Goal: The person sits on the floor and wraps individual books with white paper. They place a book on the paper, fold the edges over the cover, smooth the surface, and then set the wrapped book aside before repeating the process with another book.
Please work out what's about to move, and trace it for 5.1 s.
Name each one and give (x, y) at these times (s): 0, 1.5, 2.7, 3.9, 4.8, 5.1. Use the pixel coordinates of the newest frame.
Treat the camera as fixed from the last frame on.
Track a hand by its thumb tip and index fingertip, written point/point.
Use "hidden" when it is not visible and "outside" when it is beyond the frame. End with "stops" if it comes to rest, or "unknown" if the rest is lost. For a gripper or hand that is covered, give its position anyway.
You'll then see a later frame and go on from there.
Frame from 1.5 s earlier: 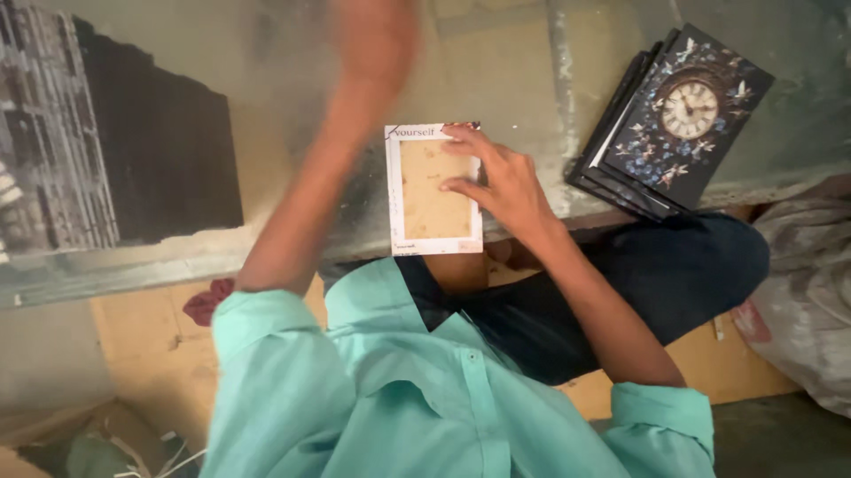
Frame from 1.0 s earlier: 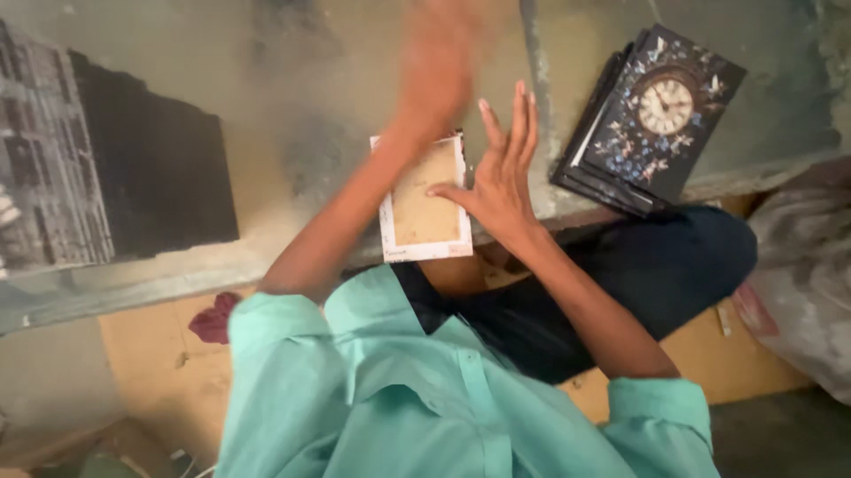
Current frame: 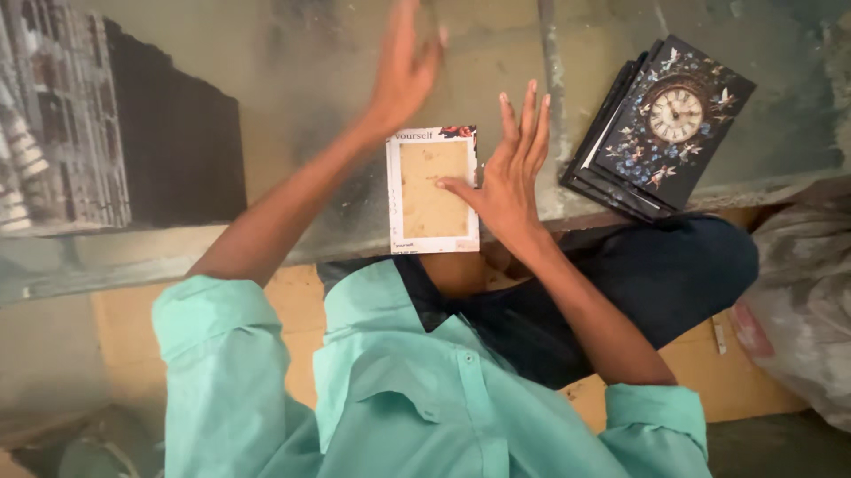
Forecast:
cardboard cover wrapped in printed white paper: (433, 190) outside hidden outside stops
cardboard cover wrapped in printed white paper: hidden outside outside (425, 210) (409, 149) (416, 156)
left hand: (441, 29)/outside (179, 200)/(86, 128) outside (390, 174)/(421, 144) (392, 157)/(409, 124) (391, 156)/(405, 130)
right hand: (438, 183)/(511, 98) (419, 175)/(485, 106) (453, 169)/(503, 95) (458, 166)/(464, 132) (420, 161)/(417, 114) (419, 178)/(444, 103)

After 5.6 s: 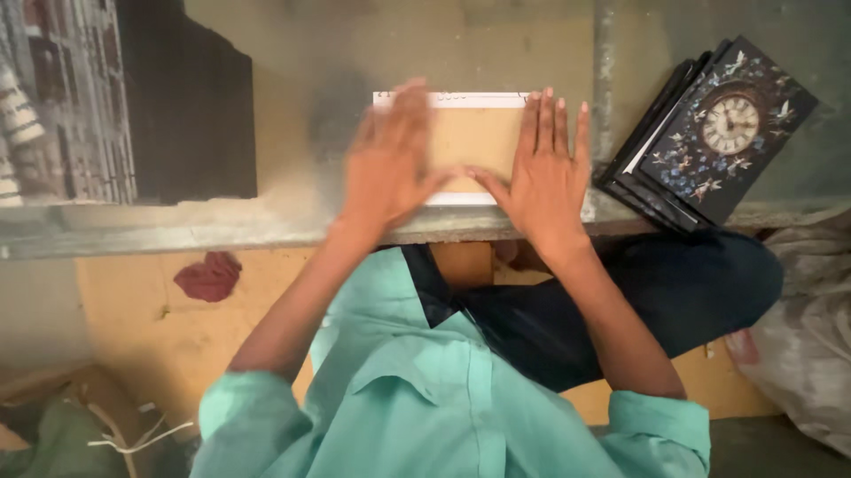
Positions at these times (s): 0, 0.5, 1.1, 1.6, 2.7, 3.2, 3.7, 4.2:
cardboard cover wrapped in printed white paper: (463, 149) (463, 151) (449, 128) (453, 147) (485, 143) (486, 140) (476, 140) (483, 158)
left hand: (461, 169)/(421, 92) (447, 116)/(431, 84) (406, 102)/(422, 92) (379, 94)/(397, 100) (442, 139)/(469, 100) (441, 134)/(467, 108) (454, 148)/(416, 78) (459, 114)/(447, 104)
right hand: (469, 167)/(537, 94) (455, 181)/(483, 110) (494, 154)/(495, 132) (497, 172)/(498, 152) (525, 127)/(517, 101) (475, 159)/(522, 87) (492, 164)/(570, 87) (469, 204)/(520, 92)

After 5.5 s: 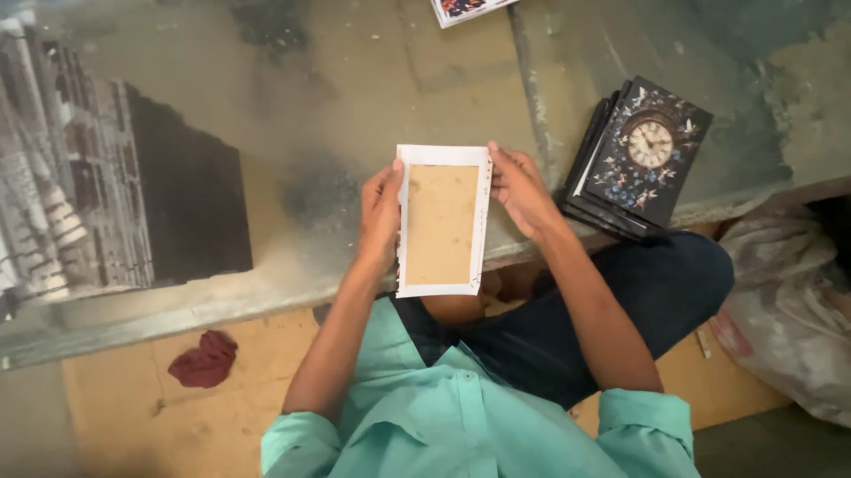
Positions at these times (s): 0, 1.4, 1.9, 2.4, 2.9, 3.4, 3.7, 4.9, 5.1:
cardboard cover wrapped in printed white paper: (443, 222) (421, 225) (428, 230) (431, 222) (434, 237) (435, 236) (443, 152) (456, 218) (456, 218)
left hand: (394, 168)/(409, 178) (392, 159)/(395, 148) (413, 206)/(418, 184) (399, 73)/(399, 38) (467, 84)/(482, 35) (465, 129)/(448, 117) (411, 142)/(406, 123) (408, 161)/(422, 184) (412, 165)/(426, 191)
right hand: (492, 148)/(476, 163) (451, 173)/(446, 156) (440, 213)/(436, 149) (441, 210)/(437, 166) (437, 215)/(511, 140) (432, 255)/(481, 155) (470, 215)/(563, 150) (493, 160)/(480, 172) (489, 163)/(476, 172)

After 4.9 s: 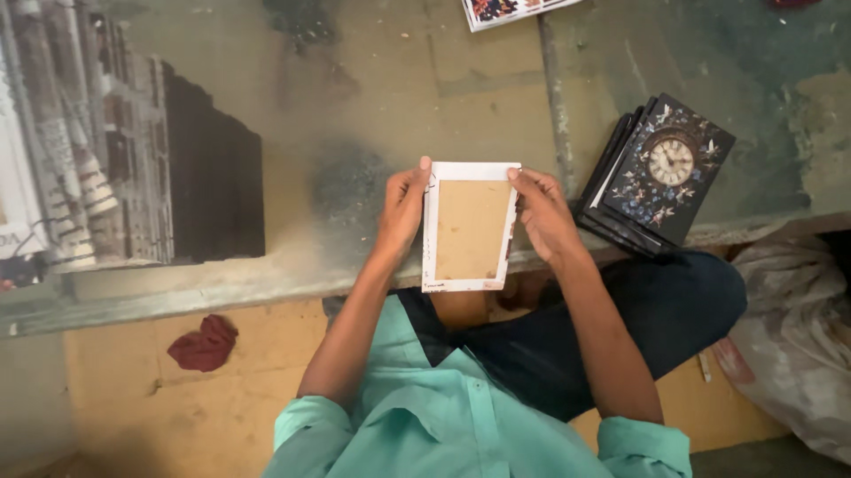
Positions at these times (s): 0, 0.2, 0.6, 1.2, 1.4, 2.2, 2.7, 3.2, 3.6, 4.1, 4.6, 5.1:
cardboard cover wrapped in printed white paper: (469, 227) (470, 228) (455, 230) (446, 225) (442, 231) (444, 227) (438, 228) (434, 224) (307, 110) outside stops
cardboard cover wrapped in printed white paper: (516, 11) (516, 11) (516, 11) (516, 11) (516, 11) (516, 11) (516, 11) (516, 11) (516, 11) (516, 11) (530, 10) outside
left hand: (427, 164)/(438, 188) (431, 168)/(441, 195) (429, 169)/(438, 184) (421, 169)/(429, 158) (418, 190)/(429, 146) (430, 96)/(434, 61) (458, 88)/(473, 44) (483, 127)/(469, 113) (288, 246)/(272, 206) (128, 336)/(107, 192) (546, 42)/(546, 23) (583, 33)/(581, 25)
right hand: (513, 173)/(498, 183) (508, 175)/(494, 182) (496, 191)/(486, 170) (484, 182)/(484, 152) (476, 187)/(478, 172) (450, 224)/(450, 186) (442, 221)/(520, 152) (431, 253)/(484, 159) (463, 221)/(544, 156) (462, 223)/(541, 161) (471, 216)/(531, 153) (457, 212)/(490, 155)

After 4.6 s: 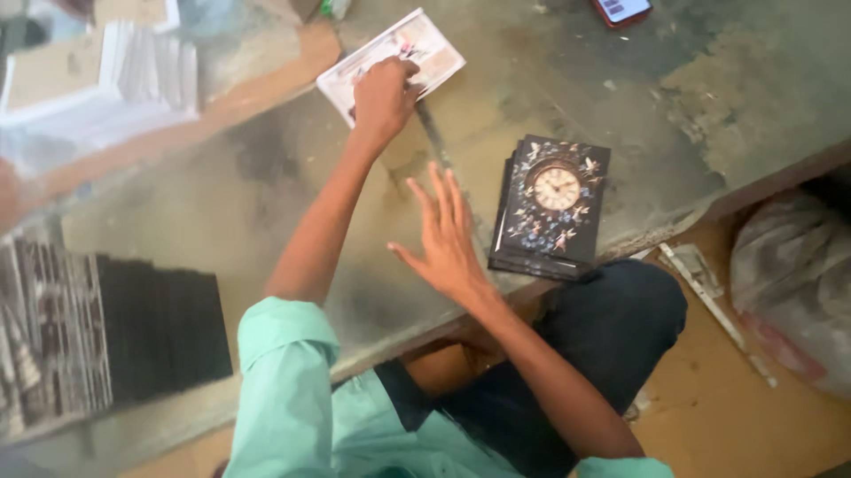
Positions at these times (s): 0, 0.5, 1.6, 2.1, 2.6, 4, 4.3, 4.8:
cardboard cover wrapped in printed white paper: (392, 69) (415, 46) (384, 217) (361, 307) (378, 294) (378, 250) (369, 252) (369, 252)
left hand: (421, 87)/(415, 73) (455, 68)/(449, 62) (295, 177)/(319, 172) (287, 254)/(329, 242) (359, 306)/(379, 269) (351, 256)/(356, 234) (389, 264)/(353, 216) (342, 238)/(323, 216)
right hand: (390, 246)/(415, 179) (382, 247)/(394, 191) (446, 278)/(416, 234) (417, 311)/(406, 289) (400, 279)/(394, 250) (385, 265)/(410, 193) (389, 263)/(418, 191) (370, 286)/(354, 234)

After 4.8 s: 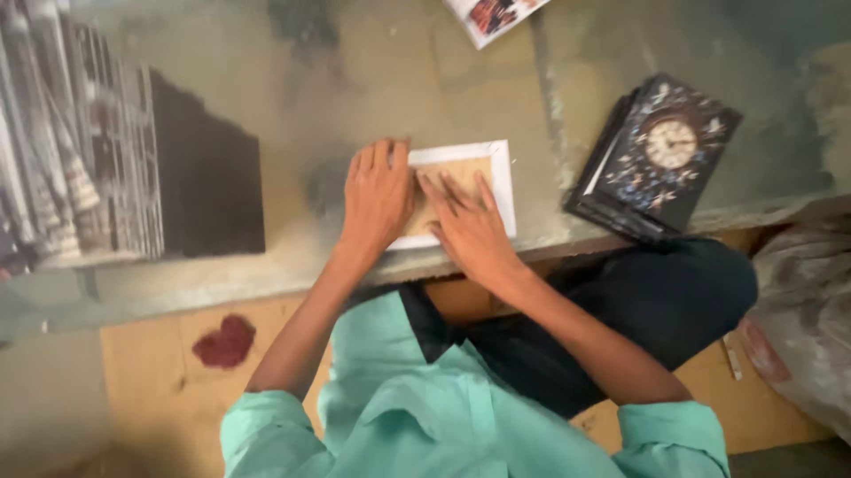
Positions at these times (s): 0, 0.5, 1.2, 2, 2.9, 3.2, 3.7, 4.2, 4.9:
cardboard cover wrapped in printed white paper: (439, 195) (446, 187) (450, 239) (455, 184) (457, 185) (453, 189) (477, 182) (478, 208) (466, 217)
left hand: (412, 173)/(397, 143) (407, 182)/(416, 184) (413, 227)/(437, 205) (413, 185)/(439, 158) (495, 205)/(457, 140) (414, 196)/(377, 156) (444, 187)/(437, 189) (426, 152)/(444, 173) (429, 149)/(435, 178)
right hand: (429, 231)/(428, 172) (451, 220)/(533, 147) (482, 220)/(486, 196) (466, 175)/(459, 147) (469, 200)/(519, 133) (451, 218)/(478, 149) (493, 180)/(541, 124) (528, 142)/(505, 154) (509, 153)/(506, 153)

